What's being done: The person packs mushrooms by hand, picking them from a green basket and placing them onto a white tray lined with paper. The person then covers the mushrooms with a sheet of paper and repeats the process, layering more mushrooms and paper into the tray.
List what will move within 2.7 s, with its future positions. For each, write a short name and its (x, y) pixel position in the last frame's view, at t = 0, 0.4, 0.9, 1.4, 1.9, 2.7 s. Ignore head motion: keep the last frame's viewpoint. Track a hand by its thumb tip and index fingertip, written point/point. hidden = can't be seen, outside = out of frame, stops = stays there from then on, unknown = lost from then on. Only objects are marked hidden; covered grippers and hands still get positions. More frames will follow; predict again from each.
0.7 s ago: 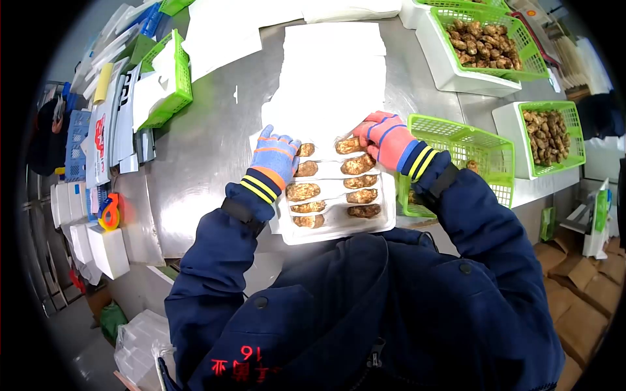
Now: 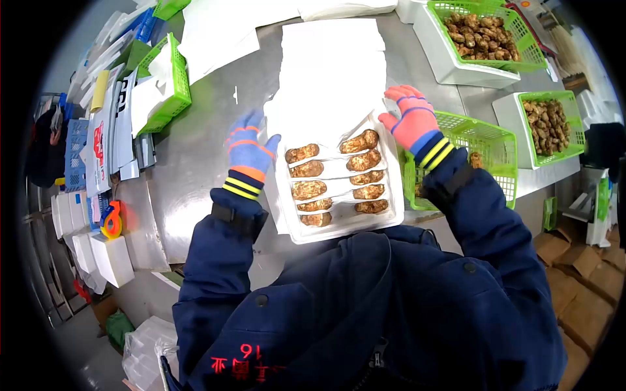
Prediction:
left hand: (277, 138)/(262, 116) (285, 134)/(270, 107) (290, 141)/(278, 112) (294, 140)/(276, 110) (291, 139)/(274, 111) (291, 143)/(273, 115)
right hand: (378, 120)/(382, 100) (367, 120)/(375, 105) (374, 129)/(377, 123) (378, 132)/(374, 122) (378, 131)/(380, 127) (370, 128)/(378, 128)

